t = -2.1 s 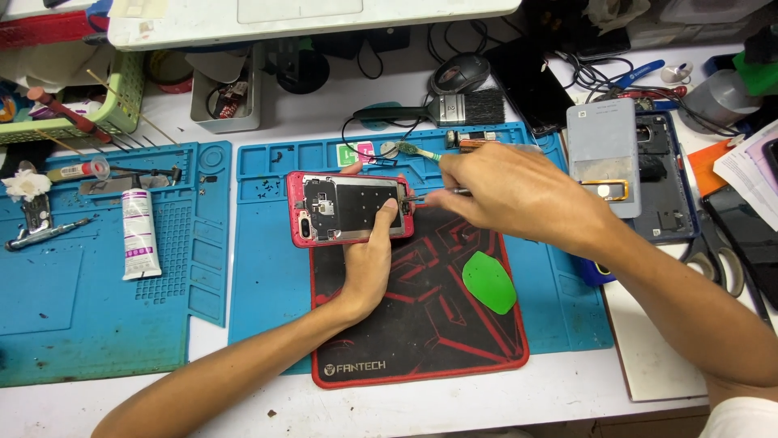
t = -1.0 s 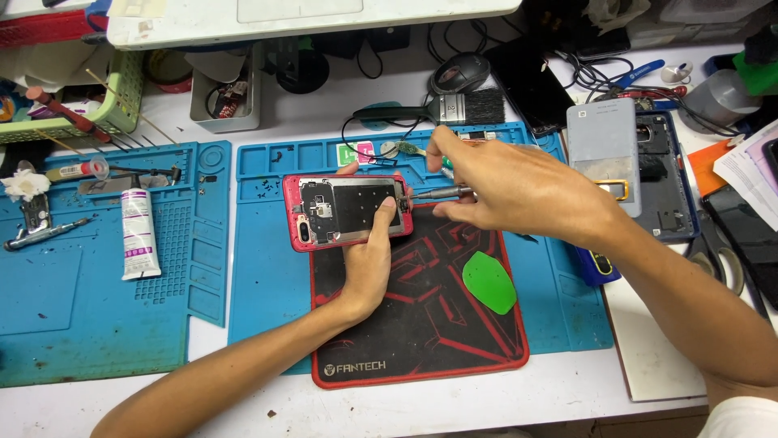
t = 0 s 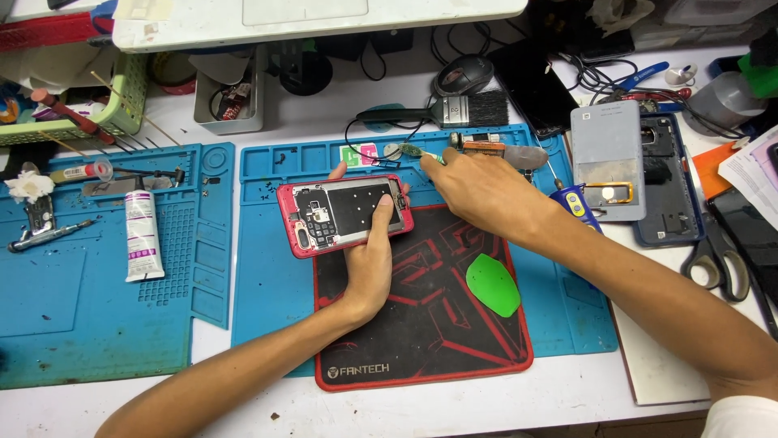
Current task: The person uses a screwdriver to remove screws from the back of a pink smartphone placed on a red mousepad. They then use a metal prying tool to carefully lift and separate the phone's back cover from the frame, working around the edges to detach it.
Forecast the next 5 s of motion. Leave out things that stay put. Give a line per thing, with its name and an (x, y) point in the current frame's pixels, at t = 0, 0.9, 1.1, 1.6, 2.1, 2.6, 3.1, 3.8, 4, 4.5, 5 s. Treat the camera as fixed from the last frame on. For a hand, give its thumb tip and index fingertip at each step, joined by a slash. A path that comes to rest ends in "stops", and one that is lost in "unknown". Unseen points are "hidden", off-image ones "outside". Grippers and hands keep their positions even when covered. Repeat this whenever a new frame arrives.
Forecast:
left hand: (381, 196)/(347, 162) (388, 197)/(346, 158) (382, 197)/(380, 173) (392, 198)/(399, 177) (393, 197)/(402, 179) (390, 196)/(388, 167) (390, 193)/(387, 173) (387, 189)/(393, 168) (387, 196)/(398, 179) (386, 195)/(395, 177) (361, 191)/(333, 159)
right hand: (443, 175)/(432, 165) (463, 174)/(455, 162) (466, 191)/(447, 169) (458, 198)/(450, 195) (436, 198)/(465, 210) (440, 217)/(451, 181) (434, 198)/(452, 187) (433, 194)/(448, 193) (444, 210)/(441, 168) (444, 189)/(445, 193) (441, 169)/(420, 159)

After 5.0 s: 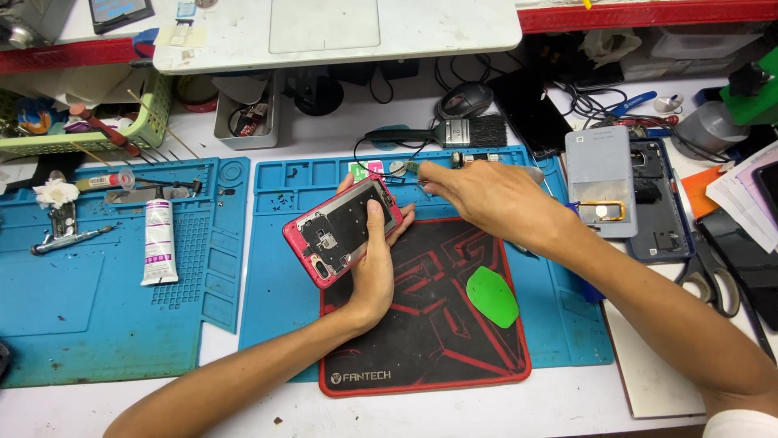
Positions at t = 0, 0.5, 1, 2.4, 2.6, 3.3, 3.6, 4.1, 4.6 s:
silver precision screwdriver: (445, 198) (443, 190) (442, 184) (425, 182) (427, 178) (453, 199) (453, 197) (454, 200) (437, 206)
left hand: (369, 202)/(343, 173) (372, 203)/(349, 174) (379, 203)/(353, 171) (380, 204)/(354, 173) (382, 203)/(355, 172) (390, 206)/(361, 170) (390, 206)/(365, 172) (390, 209)/(404, 201) (393, 205)/(415, 213)
right hand: (443, 184)/(423, 174) (434, 194)/(422, 185) (452, 189)/(446, 183) (430, 191)/(434, 186) (435, 182)/(434, 182) (458, 207)/(441, 183) (449, 202)/(444, 199) (447, 200)/(465, 212) (445, 194)/(466, 214)

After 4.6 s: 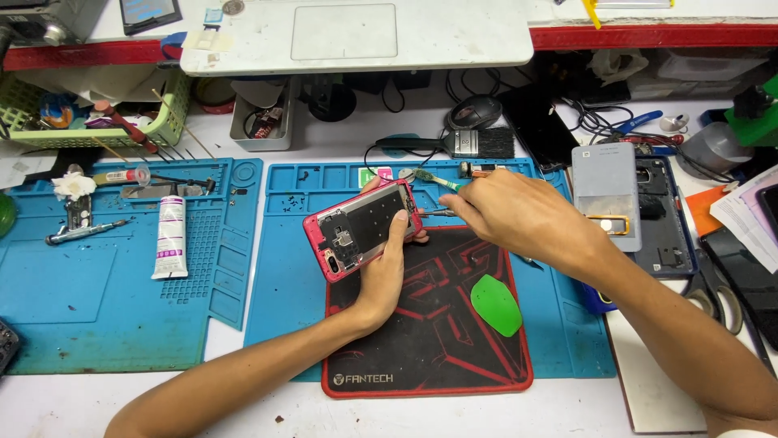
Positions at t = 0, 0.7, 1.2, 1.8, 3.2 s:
silver precision screwdriver: (446, 213) (460, 212) (456, 210) (447, 186) (474, 193)
left hand: (403, 211)/(423, 219) (401, 214)/(416, 215) (400, 213)/(418, 217) (395, 208)/(405, 192) (401, 214)/(423, 221)
right hand: (455, 201)/(474, 223) (454, 213)/(468, 215) (449, 208)/(450, 207) (448, 196)/(441, 177) (481, 204)/(474, 180)

